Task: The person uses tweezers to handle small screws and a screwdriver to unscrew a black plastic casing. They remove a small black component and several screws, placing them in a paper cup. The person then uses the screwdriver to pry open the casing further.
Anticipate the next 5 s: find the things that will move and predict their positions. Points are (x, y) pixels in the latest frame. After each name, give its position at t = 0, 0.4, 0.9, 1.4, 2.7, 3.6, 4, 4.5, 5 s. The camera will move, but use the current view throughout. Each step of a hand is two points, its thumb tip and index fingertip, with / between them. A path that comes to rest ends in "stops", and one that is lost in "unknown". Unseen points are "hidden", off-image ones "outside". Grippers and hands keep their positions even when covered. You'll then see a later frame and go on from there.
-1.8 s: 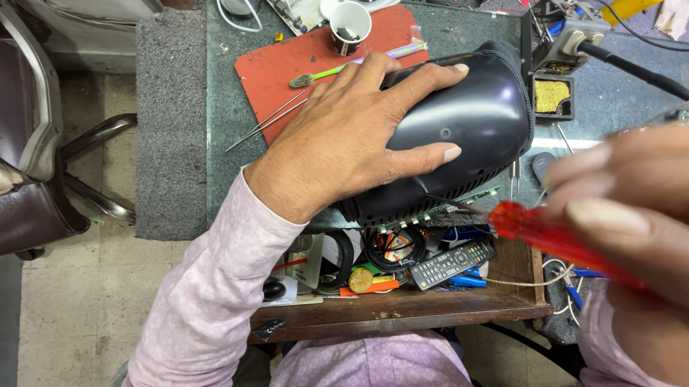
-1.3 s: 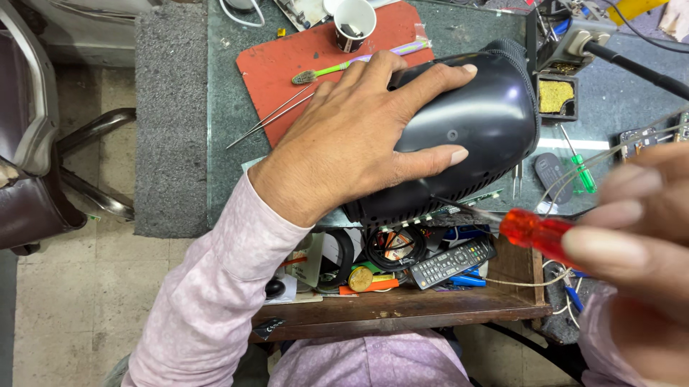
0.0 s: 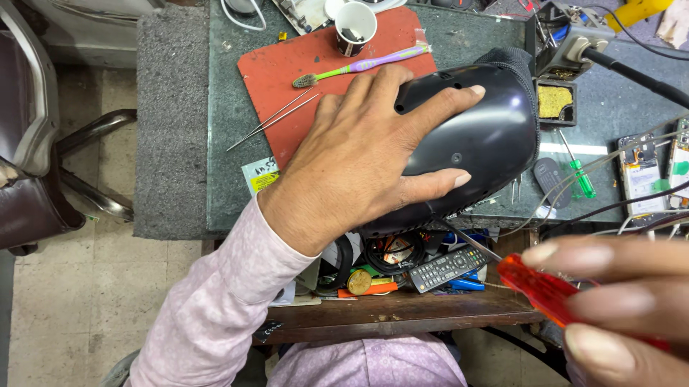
black plastic speaker casing: (452, 148) (450, 151) (470, 151) (492, 144) (453, 148) (467, 135) (483, 114) (498, 105) (487, 113)
red-handled screwdriver: (522, 275) (516, 280) (563, 314) (571, 322) (531, 291) (526, 302) (630, 193) (588, 210) (610, 155)
left hand: (459, 186)/(471, 90) (457, 189)/(469, 95) (475, 193)/(492, 103) (483, 192)/(503, 100) (457, 191)/(471, 100) (469, 199)/(423, 66) (469, 181)/(436, 48) (484, 179)/(448, 40) (477, 176)/(437, 43)
right hand: (573, 334)/(583, 301) (561, 325)/(553, 299) (651, 357)/(614, 313) (660, 370)/(626, 332) (604, 326)/(589, 287) (603, 311)/(572, 283) (674, 277)/(636, 242) outside/(648, 206) (681, 196)/(633, 155)

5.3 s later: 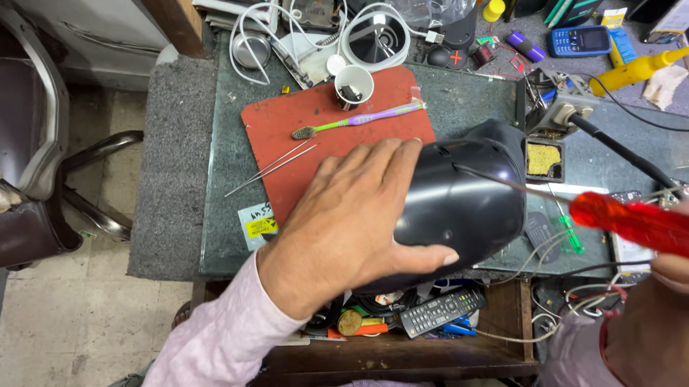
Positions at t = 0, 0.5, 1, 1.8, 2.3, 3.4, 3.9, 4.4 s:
black plastic speaker casing: (452, 210) (435, 217) (427, 221) (429, 220) (432, 228) (418, 202) (423, 197) (429, 197)
red-handled screwdriver: (581, 207) (555, 142) (542, 142) (473, 106) (439, 261) (565, 157) hidden hidden
left hand: (447, 260)/(411, 142) (436, 255)/(393, 154) (430, 250)/(388, 138) (426, 229)/(348, 133) (420, 316)/(343, 216) (451, 222)/(350, 141) (446, 217)/(363, 133) (447, 221)/(365, 133)
right hand: (657, 262)/(617, 200) (643, 143)/(614, 83) (633, 187)/(604, 126) (549, 108)/(561, 75) (488, 240)/(467, 190) (596, 130)/(598, 109) unknown

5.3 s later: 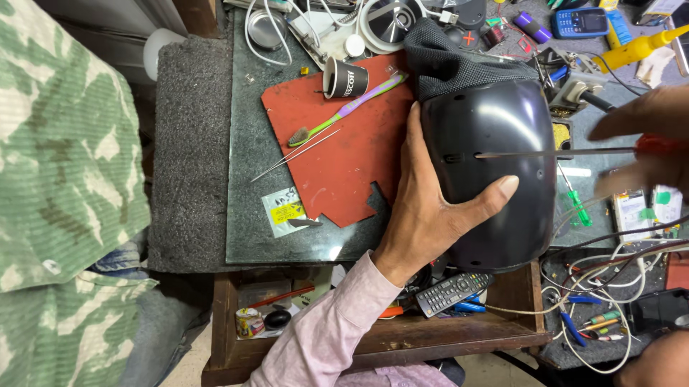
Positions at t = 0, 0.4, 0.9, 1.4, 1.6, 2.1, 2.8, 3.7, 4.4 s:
black plastic speaker casing: (490, 170) (489, 171) (487, 175) (490, 171) (494, 170) (491, 169) (488, 171) (490, 168) (518, 167)
red-handled screwdriver: (598, 151) (598, 145) (588, 144) (569, 153) (551, 160) (532, 161) (559, 157) (584, 154) (602, 174)
left hand: (510, 192)/(414, 108) (509, 191)/(413, 107) (507, 198)/(409, 110) (511, 193)/(410, 107) (513, 193)/(413, 105) (509, 192)/(411, 106) (506, 196)/(408, 108) (512, 189)/(427, 103) (547, 183)/(512, 91)
right hand: (617, 138)/(629, 139) (624, 130)/(637, 137) (611, 151)/(596, 138) (593, 156)/(592, 140) (580, 168)/(586, 140) (565, 167)/(573, 130) (593, 157)/(588, 146) (605, 175)/(597, 142) (607, 219)/(610, 173)

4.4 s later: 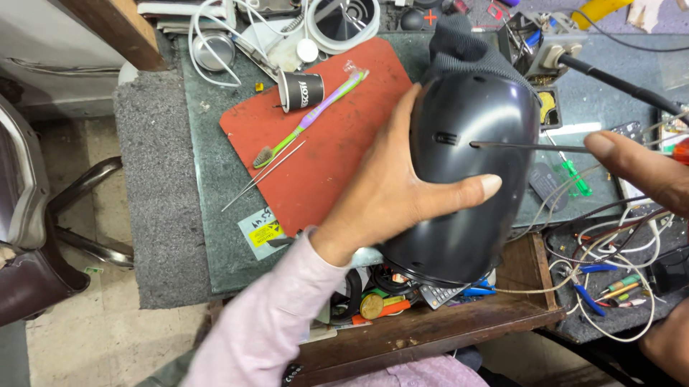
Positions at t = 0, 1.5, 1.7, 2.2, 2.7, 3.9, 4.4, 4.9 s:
black plastic speaker casing: (465, 172) (458, 139) (464, 145) (460, 144) (460, 146) (466, 148) (464, 149) (458, 148)
red-handled screwdriver: (581, 149) (590, 191) (594, 193) (597, 188) (589, 192) (575, 183) (584, 191) (575, 187)
left hand: (493, 189)/(451, 88) (489, 176)/(443, 26) (494, 182)/(449, 30) (491, 182)/(444, 33) stops
right hand: (591, 198)/(590, 147) (618, 218)/(599, 163) (612, 228)/(601, 168) (595, 235)/(591, 175) (594, 223)/(570, 179) (617, 227)/(595, 175) (625, 217)/(579, 180) (607, 225)/(577, 188)

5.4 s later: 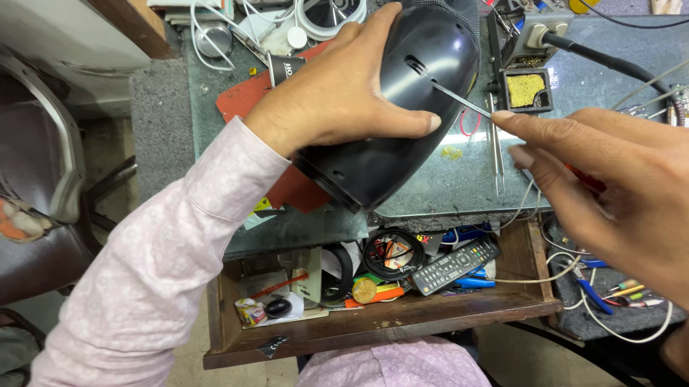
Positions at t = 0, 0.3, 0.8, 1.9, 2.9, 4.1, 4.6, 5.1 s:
black plastic speaker casing: (396, 105) (369, 97) (381, 102) (397, 96) (394, 105) (379, 102) (376, 93) (377, 85)
red-handled screwdriver: (506, 124) (595, 250) (504, 206) (472, 185) (480, 197) (549, 188) (503, 77) (520, 54)
left hand: (426, 129)/(398, 3) (381, 87)/(379, 11) (399, 95)/(393, 15) (418, 104)/outside (420, 110)/(405, 7) (398, 94)/(379, 2) (383, 80)/outside (383, 73)/outside
right hand: (533, 164)/(508, 118) (563, 245)/(541, 203) (551, 245)/(529, 205) (522, 201)/(492, 177) (480, 226)/(475, 187) (570, 216)/(574, 194) (480, 108)/(489, 100) (491, 92)/(499, 89)

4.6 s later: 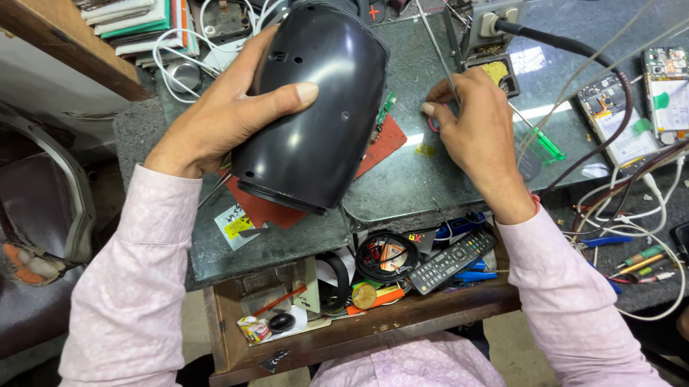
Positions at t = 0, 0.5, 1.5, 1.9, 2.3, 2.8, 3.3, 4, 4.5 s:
black plastic speaker casing: (312, 110) (314, 102) (303, 104) (298, 105) (307, 110) (310, 113) (306, 115) stops
red-handled screwdriver: (447, 73) (457, 49) (440, 65) (458, 71) (554, 117) (502, 104) (477, 88) (481, 107) (479, 108)
left hand: (307, 99)/(293, 24) (308, 92)/(302, 21) (293, 91)/(294, 24) (285, 89)/(292, 26) (302, 99)/(300, 27) (306, 105)/(302, 30) (307, 110)/(300, 30) (316, 119)/(305, 30) (318, 120)/(303, 19)
right hand: (432, 106)/(438, 97) (438, 89)/(445, 86) (392, 71)/(399, 70) (469, 103)/(466, 57) (537, 136)/(538, 112) (512, 119)/(507, 93) (506, 104)/(516, 87) (513, 117)/(507, 120) (502, 130)/(515, 119)

